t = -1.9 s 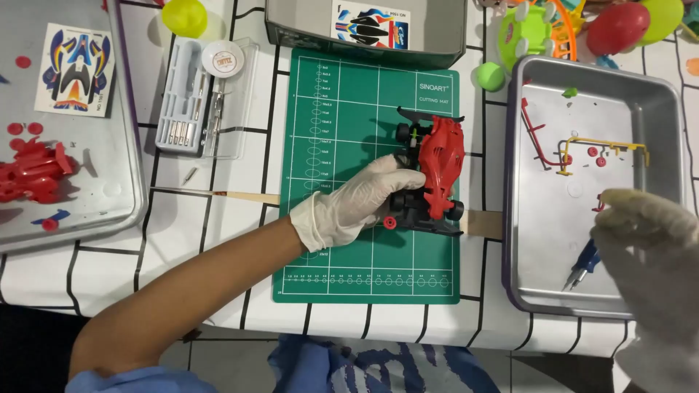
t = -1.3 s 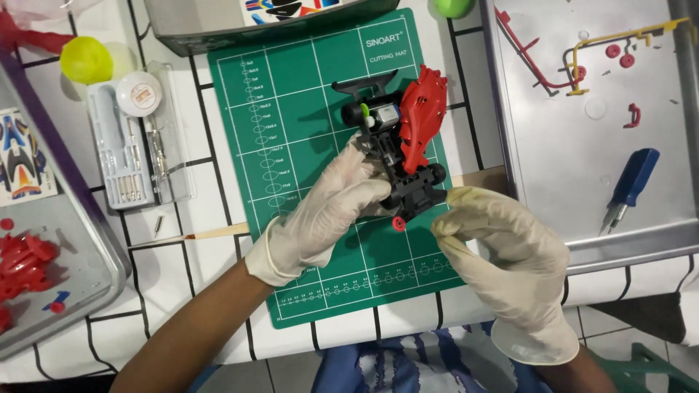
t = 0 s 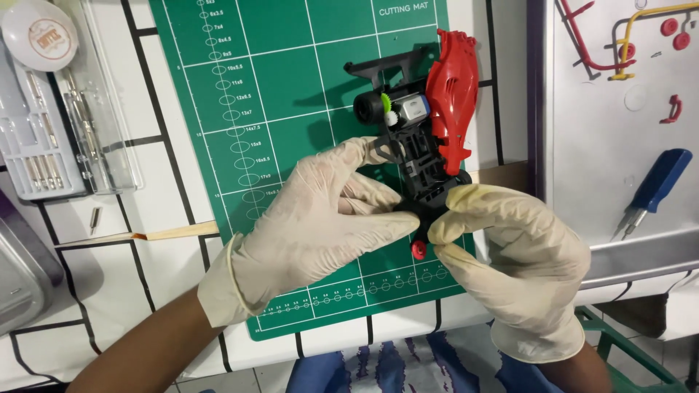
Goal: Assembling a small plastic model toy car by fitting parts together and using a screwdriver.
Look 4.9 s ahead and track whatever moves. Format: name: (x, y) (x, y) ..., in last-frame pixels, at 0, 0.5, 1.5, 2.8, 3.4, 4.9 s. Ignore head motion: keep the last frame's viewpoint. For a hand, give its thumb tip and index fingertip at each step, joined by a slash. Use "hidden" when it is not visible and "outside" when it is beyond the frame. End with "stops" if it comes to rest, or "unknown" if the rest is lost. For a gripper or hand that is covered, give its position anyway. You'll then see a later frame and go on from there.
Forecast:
left hand: (418, 225)/(416, 149) (421, 233)/(399, 213) stops
right hand: (438, 242)/(460, 212) (437, 257)/(460, 219) (428, 263)/(454, 241) (432, 259)/(452, 245) (432, 261)/(458, 245) (421, 246)/(433, 250)

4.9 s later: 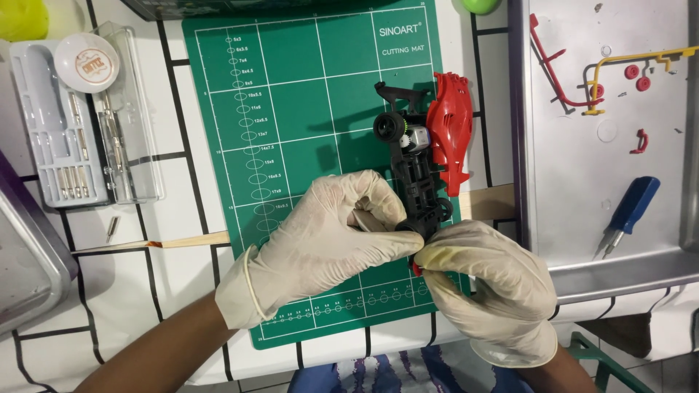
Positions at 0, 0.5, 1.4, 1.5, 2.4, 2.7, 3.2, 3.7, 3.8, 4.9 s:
black toy car chassis: (414, 175) (415, 174) (414, 173) (415, 173) (412, 183) (414, 194) (421, 199) (410, 188) stops
red toy car body shell: (450, 130) (451, 129) (450, 129) (451, 129) (443, 135) (451, 143) (462, 152) (450, 142) stops
blue-handled screwdriver: (630, 212) (630, 212) (630, 212) (630, 212) (626, 211) (645, 205) (493, 287) (494, 252) (499, 254) (458, 261)
left hand: (422, 243)/(398, 227) (422, 244)/(400, 228) (422, 243)/(400, 229) (422, 244)/(400, 230) (418, 237)/(402, 226) (411, 230)/(389, 247) (388, 269)/(409, 251) (397, 255)/(408, 234) (399, 258)/(409, 233) (398, 257)/(399, 233)
right hand: (419, 256)/(431, 259) (418, 264)/(431, 258) (419, 257)/(432, 261) (420, 255)/(431, 262) (630, 198)/(664, 222) (642, 206)/(650, 217) (483, 295)/(465, 264) (489, 253)/(466, 223) (495, 250)/(474, 218) (454, 259)/(441, 238)

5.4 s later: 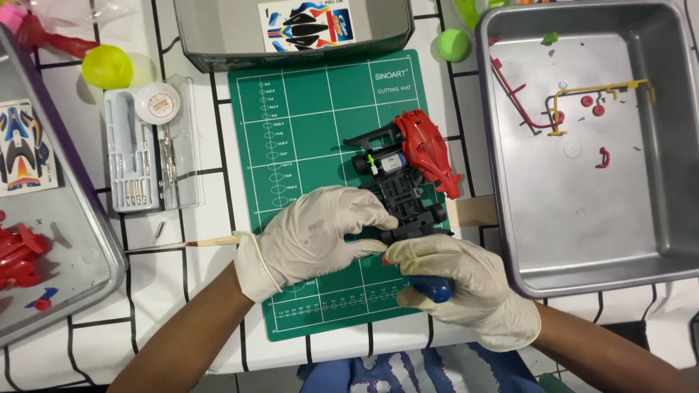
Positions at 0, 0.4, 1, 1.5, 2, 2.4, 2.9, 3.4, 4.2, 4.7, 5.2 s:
black toy car chassis: (399, 188) (397, 186) (399, 186) (398, 188) (397, 188) (397, 188) (398, 194) (408, 202) (393, 265) (377, 243) (376, 223)
red toy car body shell: (426, 151) (427, 149) (427, 148) (426, 150) (426, 150) (427, 150) (431, 156) (439, 163) (444, 220) (429, 198) (422, 147)
blue-handled screwdriver: (426, 285) (406, 284) (422, 270) (415, 282) (417, 277) (421, 275) (607, 246) (558, 218) stops
small red roller wheel: (598, 110) (598, 110) (598, 110) (598, 110) (598, 110) (598, 110) (598, 110) (598, 110) hidden hidden (421, 286)
left hand: (389, 253)/(392, 228) (387, 247)/(395, 226) (389, 252)/(392, 228) (387, 252)/(390, 227) (388, 252)/(389, 228) (388, 252)/(391, 227) (386, 252)/(391, 230) (391, 260)/(395, 232) (404, 255)/(403, 223) (436, 216)/(428, 178) (417, 154)/(414, 116)
right hand: (394, 298)/(409, 266) (388, 281)/(391, 254) (397, 277)/(417, 258) (407, 289)/(394, 266) (384, 294)/(402, 269) (412, 283)/(405, 254) (567, 228)/(594, 213) (549, 241)/(551, 208) (613, 120)/(601, 113) (509, 303)/(520, 290) (419, 299)/(436, 282)

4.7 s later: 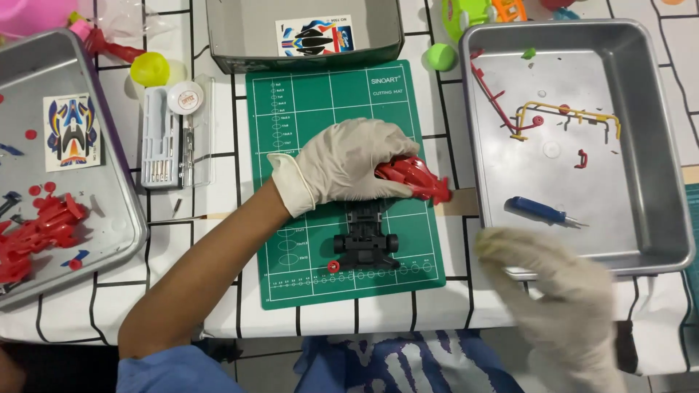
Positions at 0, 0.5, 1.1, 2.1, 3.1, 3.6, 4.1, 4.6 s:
black toy car chassis: (364, 216) (363, 201) stops
red toy car body shell: (412, 178) (407, 135) (411, 137) (408, 137) (405, 123) (406, 132) (396, 128) (392, 128)
left hand: (417, 194)/(412, 162) (402, 140)/(401, 108) (404, 145)/(401, 115) (403, 145)/(400, 117) (386, 124)/(386, 91) (384, 121)/(384, 94) (386, 134)/(382, 101) (385, 133)/(382, 103)
right hand: (477, 269)/(484, 253) (401, 272)/(415, 253) (400, 267)/(410, 258) (393, 264)/(406, 255) (590, 107)/(580, 101) (567, 130)/(564, 98) (409, 248)/(403, 233) (418, 248)/(411, 240)

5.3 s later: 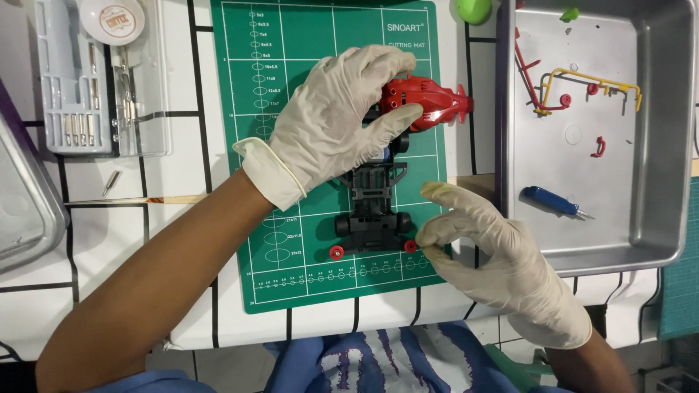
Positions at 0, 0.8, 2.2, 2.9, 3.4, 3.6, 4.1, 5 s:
blue-handled screwdriver: (555, 202) (555, 202) (555, 202) (555, 202) (555, 202) (555, 202) (555, 202) (587, 193)
left hand: (420, 110)/(409, 63) (417, 109)/(408, 66) (416, 111)/(408, 64) (416, 113)/(408, 62) (416, 113)/(407, 62) (416, 112)/(406, 63) (415, 111)/(409, 64) (429, 139)/(429, 73)
right hand: (429, 250)/(431, 188) (418, 246)/(413, 200) (415, 249)/(400, 213) (418, 248)/(401, 226) (420, 245)/(397, 218) (419, 242)/(396, 218) (416, 241)/(393, 225) (583, 198)/(596, 183)

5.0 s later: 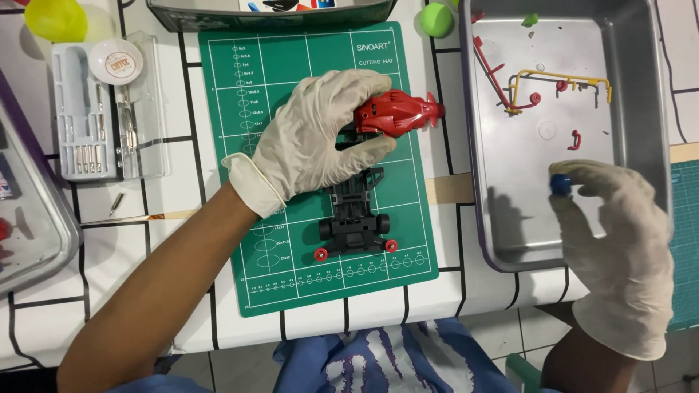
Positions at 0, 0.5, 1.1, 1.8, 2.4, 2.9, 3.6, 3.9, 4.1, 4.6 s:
blue-handled screwdriver: (560, 186) (444, 223) (422, 229) (418, 254) (415, 251) (423, 255) (427, 254) (455, 249) (593, 237) (540, 203)
left hand: (391, 144)/(391, 86) (400, 175)/(393, 82) (399, 173)/(392, 84) (399, 168)/(389, 83) (396, 166)/(389, 84) (397, 165)/(389, 84) (396, 165)/(388, 84) (398, 165)/(391, 84) (399, 168)/(390, 78) (383, 131)/(397, 82)
right hand: (554, 190)/(563, 175) (453, 228)/(448, 209) (423, 235)/(422, 216) (385, 261)/(400, 244) (422, 276)/(388, 220) (410, 273)/(404, 246) (419, 260)/(405, 244) (435, 260)/(450, 242) (546, 243)/(577, 213) (537, 201)/(527, 190)

